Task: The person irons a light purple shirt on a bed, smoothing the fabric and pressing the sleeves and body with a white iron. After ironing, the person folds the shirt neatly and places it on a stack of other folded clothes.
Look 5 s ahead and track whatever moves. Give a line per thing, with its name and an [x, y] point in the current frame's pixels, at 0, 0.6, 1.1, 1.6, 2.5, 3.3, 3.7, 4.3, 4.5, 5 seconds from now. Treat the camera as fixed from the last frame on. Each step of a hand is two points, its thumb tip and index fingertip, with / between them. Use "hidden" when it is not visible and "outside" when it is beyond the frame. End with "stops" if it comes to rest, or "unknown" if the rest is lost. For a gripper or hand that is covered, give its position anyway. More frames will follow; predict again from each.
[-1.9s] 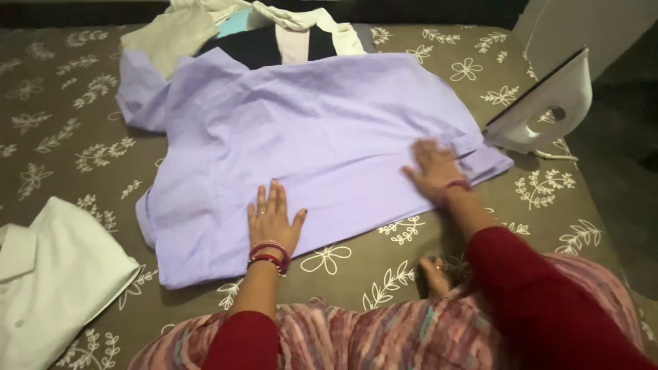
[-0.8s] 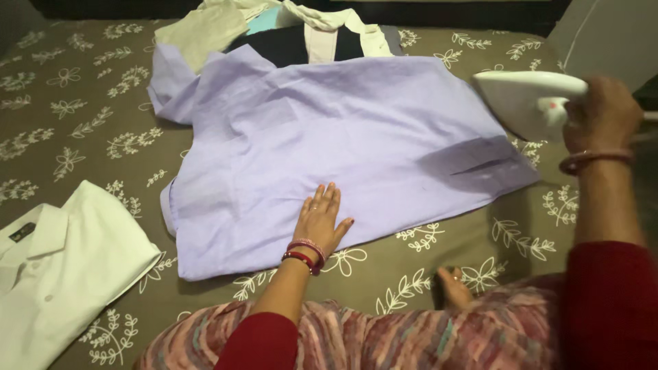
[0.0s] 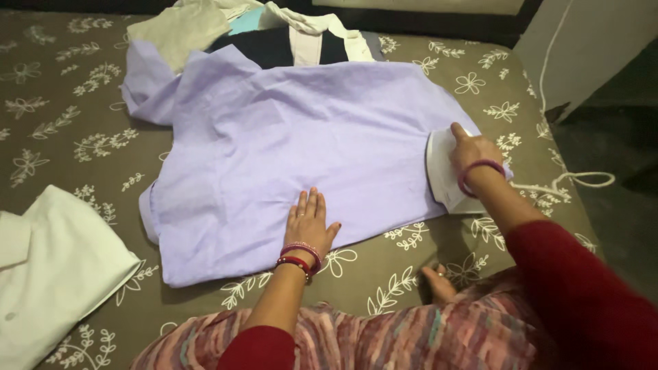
white electric iron: [452, 173] [423, 175] [338, 199] [257, 234] [284, 258] [421, 179] [471, 199] [511, 196] [520, 193] [598, 162]
left hand: [337, 222]/[318, 192] [332, 218]/[316, 190] [254, 197]/[246, 173] [156, 163]/[162, 155] [190, 166]/[196, 159] [337, 226]/[320, 197] [338, 232]/[320, 199] [334, 230]/[313, 197] [335, 228]/[314, 194] [329, 229]/[309, 194]
right hand: [457, 150]/[450, 125] [425, 157]/[420, 131] [331, 179]/[320, 152] [251, 217]/[228, 192] [275, 244]/[246, 227] [425, 163]/[417, 138] [475, 183]/[465, 155] [514, 177]/[510, 147] [525, 176]/[527, 143] [605, 155]/[620, 145]

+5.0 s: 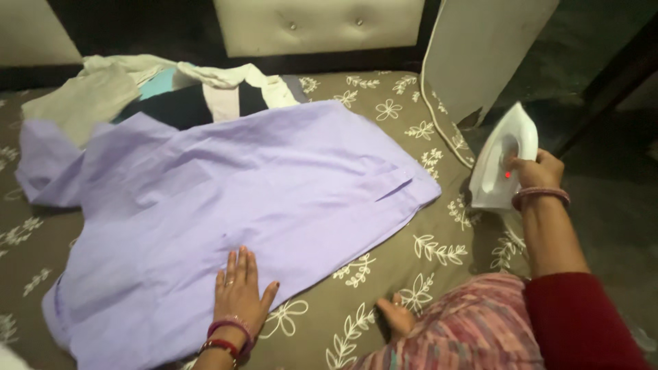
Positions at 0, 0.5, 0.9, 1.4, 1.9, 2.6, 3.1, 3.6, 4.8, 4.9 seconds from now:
white electric iron: [505, 161] [454, 136] [450, 132] stops
light purple shirt: [221, 224] [221, 224] [221, 224] [221, 224] [221, 224] [221, 224] [221, 224] [221, 224] [257, 260] [258, 256]
left hand: [275, 284]/[248, 252] [273, 283]/[248, 251] [274, 284]/[248, 252] [280, 308]/[261, 251] [206, 320]/[200, 286] [184, 357]/[169, 317] [197, 334]/[166, 289] [101, 231]/[43, 218] [111, 311]/[101, 289] [111, 311]/[101, 289]
right hand: [506, 156]/[515, 145] [455, 162]/[460, 144] [450, 158]/[464, 146] [459, 149]/[488, 139] [399, 205]/[388, 187] [400, 214]/[393, 201] [405, 208]/[387, 196] [329, 122]/[307, 108] [375, 173]/[374, 176] [378, 170]/[376, 172]

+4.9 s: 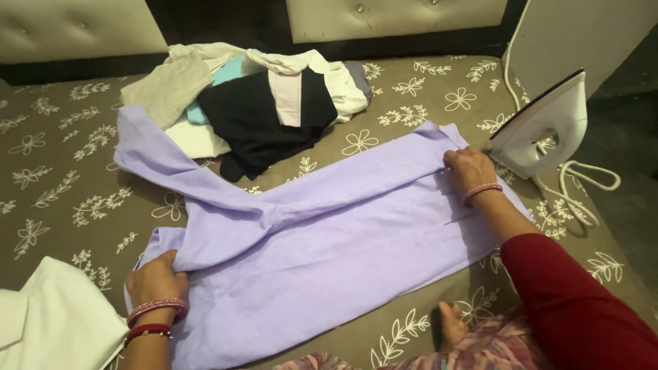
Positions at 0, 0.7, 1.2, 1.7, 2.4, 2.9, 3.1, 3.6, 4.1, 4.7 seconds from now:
light purple shirt: [319, 242] [318, 243] [319, 236] [323, 232] [316, 240] [253, 242] [257, 252] [322, 244] [313, 263] [326, 261]
left hand: [181, 273]/[174, 251] [181, 277]/[181, 259] [182, 249]/[175, 228] [187, 242]/[181, 237] [198, 229]/[178, 237] [222, 259]/[205, 254] [222, 257]/[205, 258] [233, 248]/[228, 247] [223, 257]/[225, 234] [230, 263]/[228, 246]
right hand: [452, 166]/[449, 167] [454, 170]/[450, 169] [420, 128]/[413, 122] [444, 109]/[452, 115] [327, 137]/[330, 127] [163, 188]/[169, 166] [177, 150]/[183, 146] [387, 155]/[383, 156] [363, 209]/[370, 175] [441, 195]/[438, 189]

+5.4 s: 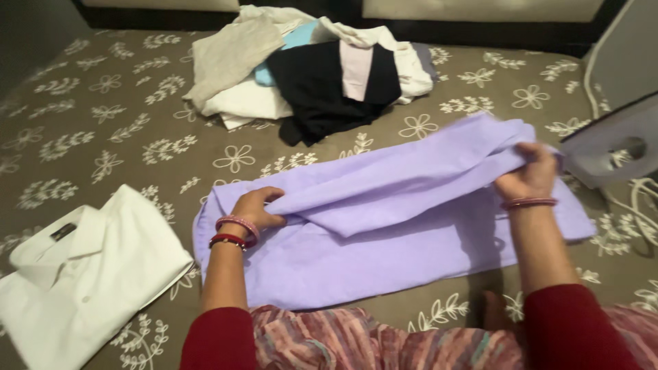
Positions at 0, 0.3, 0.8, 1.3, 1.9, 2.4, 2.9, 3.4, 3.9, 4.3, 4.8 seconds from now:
left hand: [283, 222]/[281, 195] [287, 217]/[285, 201] [287, 242]/[291, 215] [288, 224]/[280, 222] [293, 219]/[282, 220] [278, 185]/[272, 183] [289, 187]/[281, 185] stops
right hand: [522, 145]/[513, 133] [560, 112]/[550, 84] [583, 39]/[561, 22] [546, 122]/[539, 106] [505, 179]/[502, 184] [506, 133]/[502, 125] [498, 154]/[492, 155] [509, 166]/[518, 161] [510, 154]/[538, 133] [456, 165]/[472, 144] [492, 149]/[502, 133]

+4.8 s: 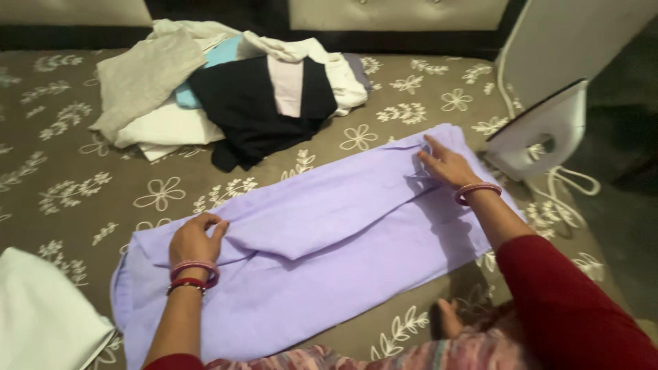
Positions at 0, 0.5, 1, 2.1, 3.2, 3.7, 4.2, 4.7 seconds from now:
white electric iron: [540, 136] [536, 133] [525, 122] [281, 234] [413, 170] [442, 176] [448, 144] [475, 178]
left hand: [226, 223]/[218, 223] [256, 223]/[244, 208] [297, 255]/[271, 224] [259, 227]/[248, 215] [359, 215]/[334, 190] stops
right hand: [422, 155]/[428, 138] [538, 160]/[568, 147] [527, 135]/[532, 137] [285, 210]/[261, 195] [415, 142]/[404, 131] [447, 153]/[432, 138] [457, 113]/[445, 100] [486, 168]/[476, 151]

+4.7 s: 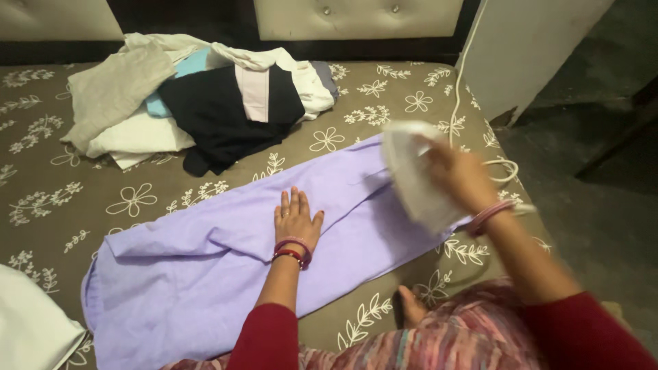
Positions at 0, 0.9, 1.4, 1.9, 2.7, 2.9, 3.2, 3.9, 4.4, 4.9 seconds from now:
white electric iron: [419, 177] [468, 190] [457, 62] [448, 86] [443, 88] stops
light purple shirt: [272, 252] [272, 252] [272, 252] [272, 252] [272, 252] [272, 252] [272, 252] [272, 252] [272, 252] [306, 225]
left hand: [321, 213]/[300, 192] [316, 212]/[299, 191] [317, 213]/[300, 190] [317, 213]/[301, 190] [318, 212]/[301, 189] [317, 212]/[300, 189] [318, 212]/[302, 190] [416, 242]/[407, 208] [376, 153]/[381, 144] [376, 153]/[379, 132]
right hand: [432, 168]/[424, 152] [474, 167]/[479, 145] [460, 91]/[472, 74] [446, 117]/[458, 104] [454, 111]/[484, 92] [473, 95]/[506, 79] [455, 162]/[453, 152] [439, 194]/[444, 173] [455, 221]/[473, 210] [458, 226]/[472, 213]

